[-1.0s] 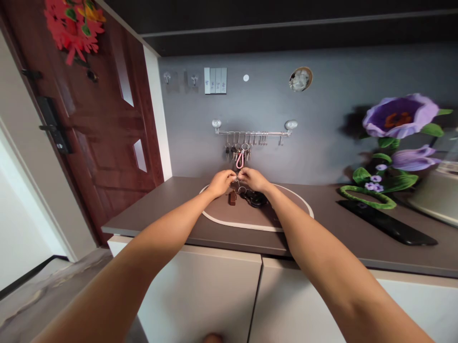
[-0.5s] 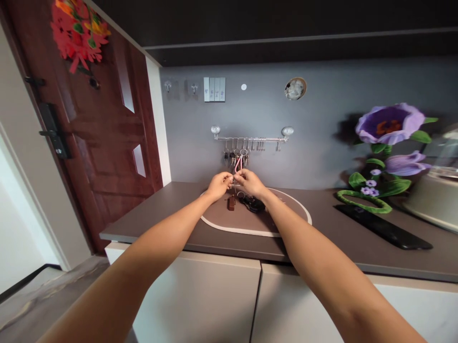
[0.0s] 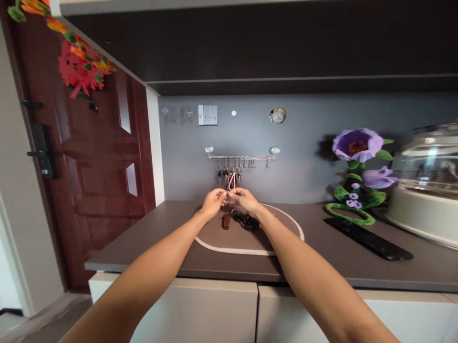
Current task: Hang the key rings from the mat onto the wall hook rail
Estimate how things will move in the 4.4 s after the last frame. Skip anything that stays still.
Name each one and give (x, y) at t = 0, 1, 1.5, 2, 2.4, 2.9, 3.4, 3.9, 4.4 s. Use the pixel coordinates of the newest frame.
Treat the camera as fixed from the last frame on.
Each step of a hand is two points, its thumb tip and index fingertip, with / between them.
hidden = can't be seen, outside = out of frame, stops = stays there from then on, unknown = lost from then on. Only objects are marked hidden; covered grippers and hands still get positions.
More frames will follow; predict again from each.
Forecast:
small ring of silver keys: (228, 198) (246, 174) (246, 175) (247, 176) (241, 177) stops
key ring with brown leather tag: (227, 221) (227, 221) (227, 221) (227, 221) (227, 221) (227, 221) (227, 221) (224, 211) (222, 209)
left hand: (228, 193)/(227, 194) (224, 199)/(226, 201) (225, 199)/(227, 201) (226, 201)/(228, 201) (228, 206)/(230, 205) (230, 213)/(230, 214) (230, 209)/(229, 213) (227, 198)/(227, 200) (229, 194)/(227, 197)
right hand: (228, 193)/(230, 195) (249, 167)/(248, 170) unknown

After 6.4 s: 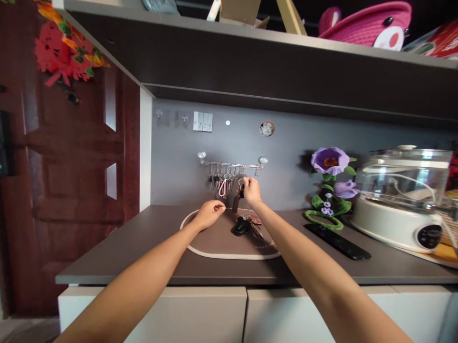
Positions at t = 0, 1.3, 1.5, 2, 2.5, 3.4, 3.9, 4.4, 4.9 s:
key ring with black fob: (241, 221) (241, 221) (241, 221) (241, 221) (241, 221) (241, 221) (240, 219) (240, 214) (243, 204)
left hand: (225, 208)/(226, 209) (224, 209)/(226, 210) (224, 209)/(226, 211) (224, 211)/(227, 212) (224, 217)/(224, 213) (242, 212)/(240, 216) (241, 211)/(241, 215) (238, 199)/(237, 201) (237, 192)/(238, 194)

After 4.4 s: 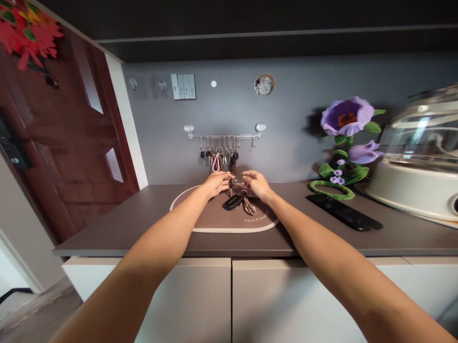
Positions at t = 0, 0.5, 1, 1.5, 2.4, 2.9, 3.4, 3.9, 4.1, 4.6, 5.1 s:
key ring with black fob: (231, 188) (232, 177) (236, 178) (238, 175) (233, 160) stops
left hand: (232, 173)/(231, 175) (229, 166)/(231, 167) (234, 166)/(235, 168) (235, 169)/(237, 171) (230, 173)/(231, 177) (230, 173)/(231, 178) (231, 173)/(231, 178) (230, 173)/(231, 178) (230, 174)/(232, 177) (239, 183)/(238, 185) (244, 196)/(238, 198)
right hand: (242, 177)/(241, 174) (238, 175)/(238, 173) (240, 171)/(238, 171) (244, 168)/(243, 171) (242, 142)/(242, 145) (241, 145)/(241, 148) (241, 145)/(241, 148) (242, 150)/(242, 152) (242, 153)/(242, 152) (248, 175)/(248, 171) (251, 187)/(247, 185)

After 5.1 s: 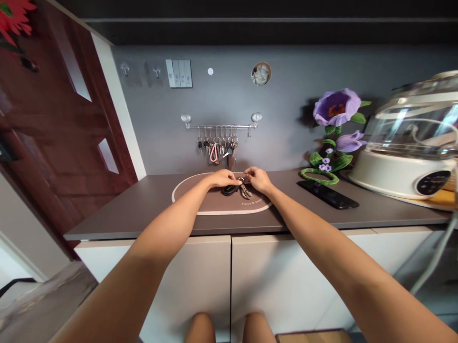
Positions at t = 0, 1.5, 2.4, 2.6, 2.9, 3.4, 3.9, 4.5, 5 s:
key bunch with green-button remote: (236, 189) (231, 172) (236, 172) (239, 173) (241, 174) (245, 166) (246, 148) (241, 146) (240, 148)
left hand: (242, 183)/(236, 185) (230, 161)/(230, 162) (236, 164)/(238, 164) (237, 166)/(240, 164) (237, 166)/(241, 164) (233, 158)/(235, 161) (229, 156)/(232, 160) stops
right hand: (247, 175)/(244, 173) (237, 171)/(237, 171) (246, 161)/(245, 164) (246, 160)/(246, 164) (248, 159)/(247, 162) (253, 151)/(251, 155) (251, 135)/(249, 137) (246, 135)/(243, 134) (245, 137)/(241, 138)

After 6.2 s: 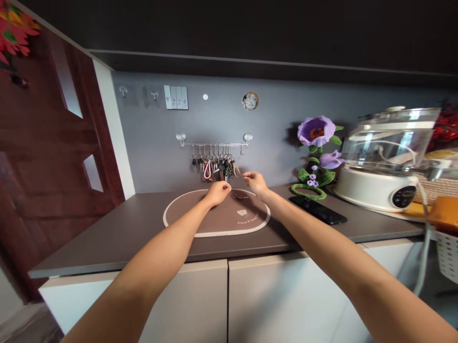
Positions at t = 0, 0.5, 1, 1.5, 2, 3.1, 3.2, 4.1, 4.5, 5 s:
small key ring with red keys: (240, 195) (240, 195) (238, 195) (235, 193) (235, 191) (245, 176) (246, 170) (244, 163) stops
left hand: (230, 189)/(233, 190) (229, 195)/(236, 191) (232, 196)/(235, 198) (230, 189)/(232, 191) (231, 182)/(233, 184) (229, 188)/(230, 191) (228, 190)/(230, 192) (229, 191)/(230, 192) (229, 191)/(221, 178) (206, 209)/(192, 175)
right hand: (245, 178)/(242, 175) (243, 193)/(241, 193) (242, 193)/(240, 192) (237, 190)/(235, 190) (236, 186)/(235, 187) (246, 170)/(247, 172) (247, 164)/(248, 166) (245, 158)/(245, 159) (243, 165)/(244, 160) (229, 202)/(242, 172)

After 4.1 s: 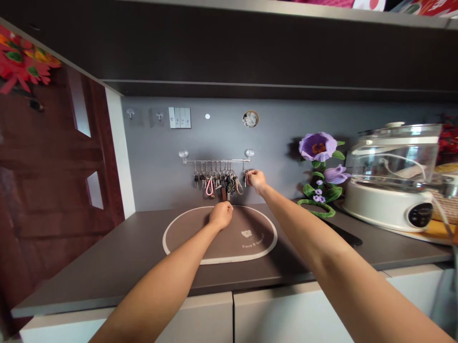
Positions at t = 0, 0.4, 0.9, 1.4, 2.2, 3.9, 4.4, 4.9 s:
key ring with brown leather tag: (224, 192) (224, 192) (224, 192) (224, 192) (224, 192) hidden (221, 224) (221, 224)
key bunch with green-button remote: (233, 185) (233, 185) (233, 185) (233, 185) (233, 185) hidden (242, 213) (242, 215)
small key ring with red keys: (246, 179) (243, 178) (243, 178) (243, 178) (243, 178) hidden (246, 196) (251, 217)
key ring with pink loop strap: (209, 186) (209, 186) (209, 186) (209, 186) (209, 186) hidden (208, 225) (208, 225)
black-headed key on ring: (196, 179) (196, 179) (196, 179) (196, 179) hidden hidden (193, 203) (185, 227)
key ring with bronze charm: (203, 180) (203, 180) (203, 180) (203, 180) (203, 180) hidden (198, 224) (192, 228)
left hand: (232, 208)/(233, 210) (231, 209)/(223, 195) (208, 232)/(193, 194) (206, 230)/(184, 199) (206, 174)/(206, 177) unknown
right hand: (247, 174)/(246, 175) (245, 181)/(246, 176) (232, 224)/(244, 190) (233, 223)/(241, 193) (240, 170)/(239, 176) unknown

